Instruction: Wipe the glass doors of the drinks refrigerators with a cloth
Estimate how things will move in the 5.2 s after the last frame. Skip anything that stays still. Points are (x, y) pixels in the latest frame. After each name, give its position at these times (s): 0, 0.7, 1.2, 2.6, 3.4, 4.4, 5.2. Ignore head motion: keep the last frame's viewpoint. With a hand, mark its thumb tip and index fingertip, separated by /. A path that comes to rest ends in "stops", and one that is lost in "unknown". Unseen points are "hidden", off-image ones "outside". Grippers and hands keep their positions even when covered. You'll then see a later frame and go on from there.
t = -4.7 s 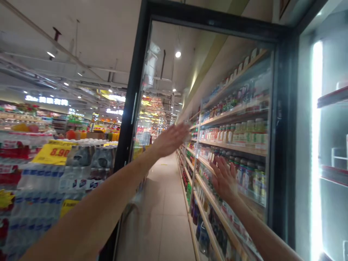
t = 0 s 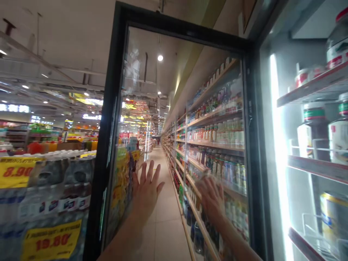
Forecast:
small pale wiping cloth: (205, 179) (194, 200) (227, 193) (183, 128) (157, 118) (136, 110) (136, 92)
black-framed glass refrigerator door: (182, 164) (183, 163) (184, 164) (181, 158) (180, 157) (183, 160) (186, 162)
left hand: (160, 179)/(159, 165) (161, 179)/(159, 165) (160, 179)/(160, 165) (157, 153)/(151, 134) (146, 144)/(139, 124) (149, 121)/(146, 110) (160, 113)/(155, 99)
right hand: (205, 194)/(198, 182) (204, 210)/(192, 201) (218, 205)/(217, 191) (190, 137)/(182, 127) (166, 124)/(155, 115) (179, 131)/(181, 115) (203, 136)/(204, 124)

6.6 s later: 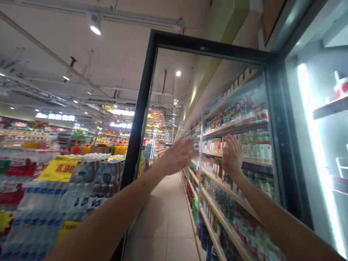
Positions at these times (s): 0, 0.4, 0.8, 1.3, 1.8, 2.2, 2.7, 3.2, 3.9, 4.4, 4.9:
small pale wiping cloth: (190, 147) (181, 130) (174, 127) (176, 178) (156, 145) (181, 168) (182, 152) (174, 163) (179, 185) (163, 147) (184, 165)
left hand: (190, 161)/(199, 153) (194, 153)/(200, 143) (183, 147)/(189, 136) (169, 180)/(181, 174) (162, 165)/(168, 152) (179, 180)/(189, 170) (188, 168)/(195, 156) (171, 176)/(181, 166) (172, 189)/(184, 179) (169, 164)/(173, 150) (182, 176)/(192, 166)

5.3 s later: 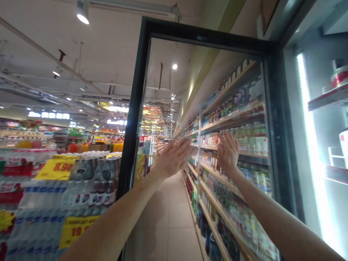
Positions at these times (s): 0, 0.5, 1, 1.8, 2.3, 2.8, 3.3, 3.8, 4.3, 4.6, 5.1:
small pale wiping cloth: (183, 146) (193, 150) (187, 144) (230, 156) (229, 160) (226, 169) (223, 184) (233, 192) (210, 178) (248, 151) (223, 136)
left hand: (188, 162)/(194, 150) (191, 158)/(196, 145) (185, 174)/(176, 148) (184, 171)/(176, 150) (183, 170)/(176, 151) (185, 190)/(184, 171) (181, 187)/(182, 172) (181, 200)/(180, 180) stops
right hand: (220, 144)/(217, 134) (222, 144)/(219, 134) (182, 158)/(180, 148) (221, 165)/(223, 154) (223, 172)/(223, 160) (221, 183)/(219, 170) (220, 196)/(217, 183) (229, 205)/(226, 191) (217, 193)/(209, 181) (241, 158)/(246, 147) (220, 145)/(220, 135)

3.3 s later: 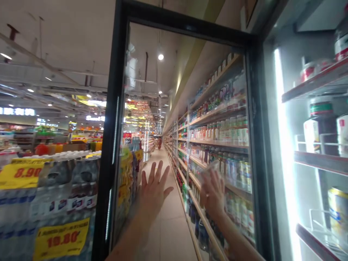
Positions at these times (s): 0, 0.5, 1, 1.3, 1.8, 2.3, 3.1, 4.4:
small pale wiping cloth: (209, 175) (217, 181) (196, 170) (231, 142) (209, 128) (183, 148) (171, 150) (190, 152)
left hand: (168, 182)/(169, 167) (169, 194)/(167, 175) (168, 193)/(166, 174) (168, 192)/(166, 174) (167, 193)/(167, 174) (157, 194)/(155, 174) (149, 204)/(142, 184) (120, 227)/(116, 208)
right hand: (206, 186)/(203, 174) (214, 194)/(211, 181) (203, 183)/(196, 173) (225, 149)/(229, 138) (206, 138)/(206, 127) (188, 165)/(181, 156) (173, 166)/(167, 156) (186, 182)/(179, 172)

